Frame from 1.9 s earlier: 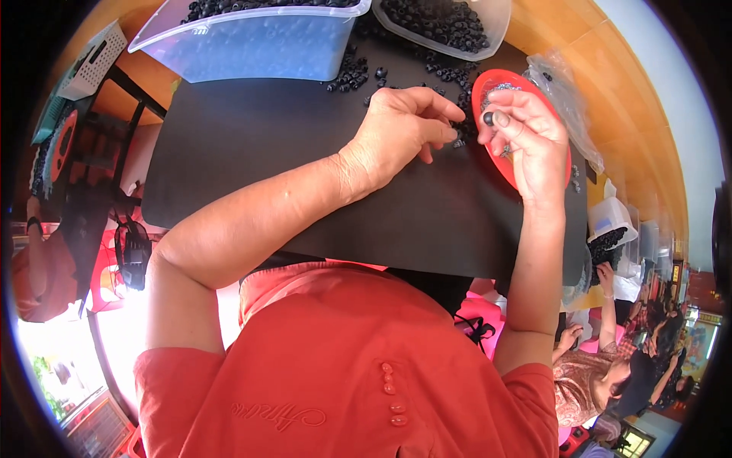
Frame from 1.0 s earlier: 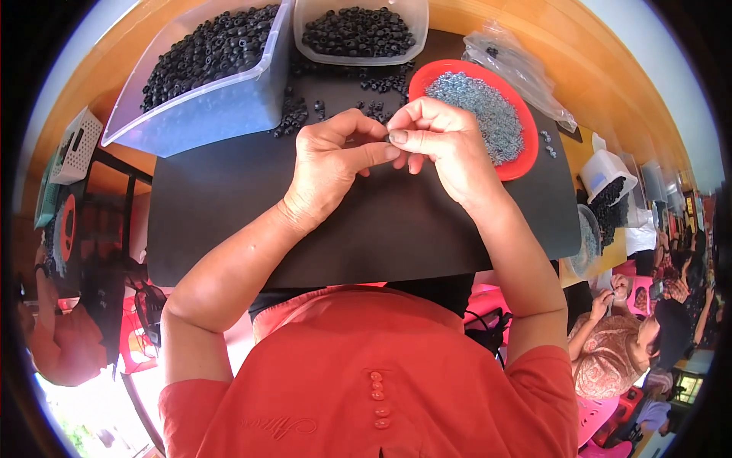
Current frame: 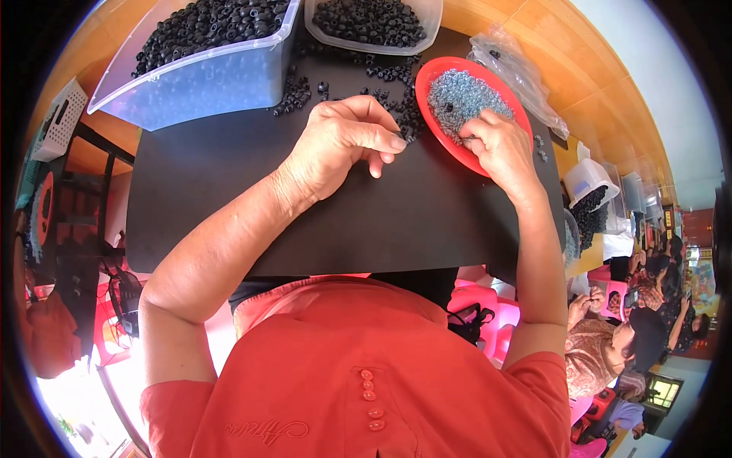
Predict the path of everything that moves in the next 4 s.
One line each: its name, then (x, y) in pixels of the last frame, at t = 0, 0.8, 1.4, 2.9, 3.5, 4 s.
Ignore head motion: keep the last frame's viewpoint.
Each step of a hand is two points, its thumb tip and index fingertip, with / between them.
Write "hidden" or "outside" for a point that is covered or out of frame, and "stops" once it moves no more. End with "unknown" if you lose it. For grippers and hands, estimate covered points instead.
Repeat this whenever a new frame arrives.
black plastic barrel bead: (448, 108) (448, 108) (448, 108) (448, 108) (410, 120) (374, 133)
left hand: (399, 140)/(392, 134) (397, 140)/(393, 136) (397, 130)/(399, 130) (400, 137)/(397, 134) (399, 134)/(398, 136) (365, 88)/(381, 98)
right hand: (474, 141)/(470, 135) (475, 146)/(470, 142) (468, 156)/(474, 151) (466, 110)/(458, 100) (465, 104)/(464, 95) (384, 133)/(382, 127)

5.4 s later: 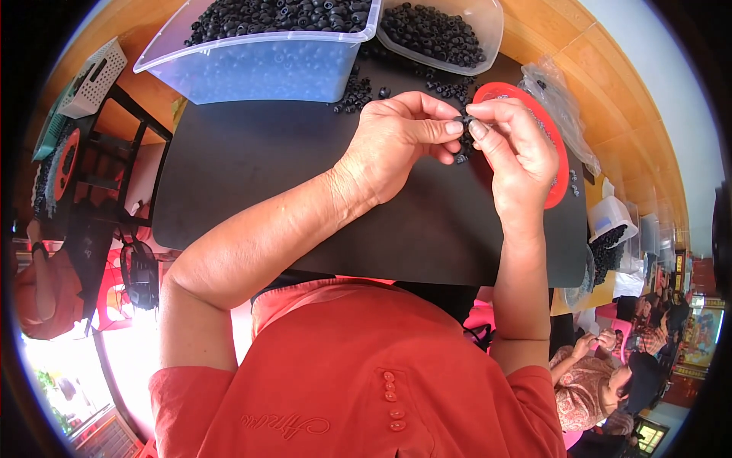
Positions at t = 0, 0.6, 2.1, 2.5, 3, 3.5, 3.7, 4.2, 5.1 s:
black plastic barrel bead: (465, 123) (462, 127) (456, 134) (451, 127) (446, 135) (456, 126) stops
left hand: (456, 122)/(453, 119) (451, 123)/(452, 122) (447, 129)/(448, 132) (442, 126)/(445, 129) (437, 118)/(447, 128) (446, 123)/(450, 124) (450, 129)/(451, 130) stops
right hand: (477, 124)/(476, 110) (477, 124)/(477, 116) (466, 131)/(458, 120) (459, 131)/(454, 114) (441, 140)/(453, 121) (464, 138)/(464, 119) (469, 129)/(466, 121) (455, 138)/(459, 119) (458, 136)/(463, 133)

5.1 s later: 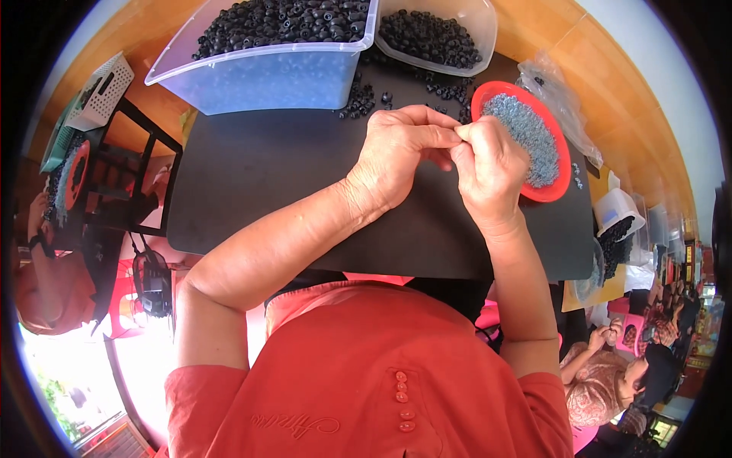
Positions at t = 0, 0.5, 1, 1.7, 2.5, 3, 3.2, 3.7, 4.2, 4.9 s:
black plastic barrel bead: (457, 129) (458, 129) hidden hidden (454, 142) (445, 160) (441, 173) (430, 186) (428, 188) (422, 198)
left hand: (450, 130)/(456, 128) (454, 128)/(456, 127) (456, 135)/(454, 139) (451, 141)/(449, 145) (444, 143)/(445, 145) (436, 159)/(437, 161) (433, 170)/(435, 170) (421, 185)/(424, 181) (420, 182)/(422, 181) (414, 195)/(413, 189)
right hand: (459, 135)/(463, 131) (465, 122)/(462, 121) (468, 127)/(467, 136) (468, 137)/(469, 136) (465, 141)/(467, 138) (455, 156)/(452, 156) (451, 170)/(449, 167) (443, 178)/(442, 178) (442, 177)/(447, 179) (431, 191)/(440, 188)

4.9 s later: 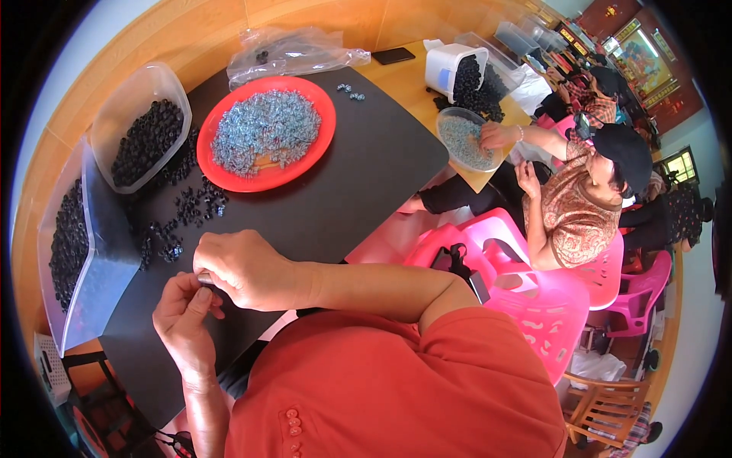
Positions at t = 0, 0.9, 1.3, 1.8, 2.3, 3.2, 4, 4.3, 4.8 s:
black plastic barrel bead: hidden hidden hidden hidden hidden hidden (153, 230) (180, 272) (203, 272)
left hand: (202, 287)/(203, 280) (204, 285)/(208, 277) (204, 287)/(207, 280) (200, 284)/(205, 277) (193, 282)/(201, 283) (173, 283)/(185, 276) (156, 286)/(165, 274) (175, 274)/(179, 262) (194, 274)/(203, 260)
right hand: (206, 274)/(204, 269) (210, 268)/(206, 265) (209, 275)/(205, 271) (210, 283)/(197, 276) (211, 284)/(194, 275) (132, 255)/(119, 243) (160, 234)/(146, 228) (188, 270)/(162, 268) (207, 278)/(198, 270)

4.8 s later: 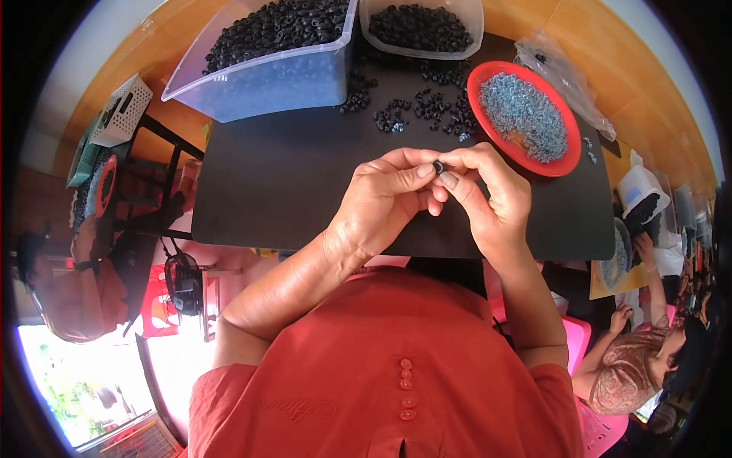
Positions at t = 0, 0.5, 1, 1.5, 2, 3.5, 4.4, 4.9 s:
black plastic barrel bead: (438, 167) (435, 175) (432, 183) (432, 181) (432, 174) (421, 188) (425, 194) (422, 194)
small clump of metal springs: (398, 127) (398, 127) (398, 127) (398, 127) (398, 127) (398, 127) (417, 121) (408, 124)
left hand: (423, 160)/(439, 158) (419, 168)/(431, 171) (419, 171)/(437, 184) (418, 166)/(440, 179) (416, 168)/(431, 174) (415, 184)/(422, 182) (419, 192)/(425, 187) (416, 192)/(424, 189)
right hand: (444, 175)/(447, 162) (437, 184)/(438, 164) (437, 189)/(440, 173) (438, 178)/(438, 173) (436, 180)/(433, 168) (467, 130)/(466, 123) (436, 118)/(430, 114) (426, 136)/(427, 132)

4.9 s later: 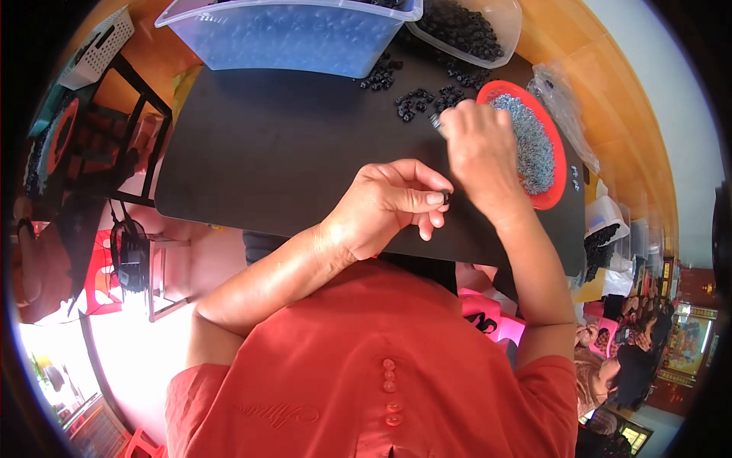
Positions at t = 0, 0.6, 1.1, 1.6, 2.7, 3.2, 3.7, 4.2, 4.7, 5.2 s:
small clump of metal springs: (436, 120) (475, 109) (459, 125) (455, 132) hidden (443, 159) (443, 153) (443, 146) stops
right hand: (446, 136)/(449, 133) (486, 124)/(489, 118) (475, 135)/(473, 127) (467, 127)/(468, 122) (450, 162)/(453, 154) (448, 166)/(453, 159) (447, 172)/(450, 162) (513, 140)/(513, 132) (527, 172)/(527, 167) (538, 185)/(534, 177)

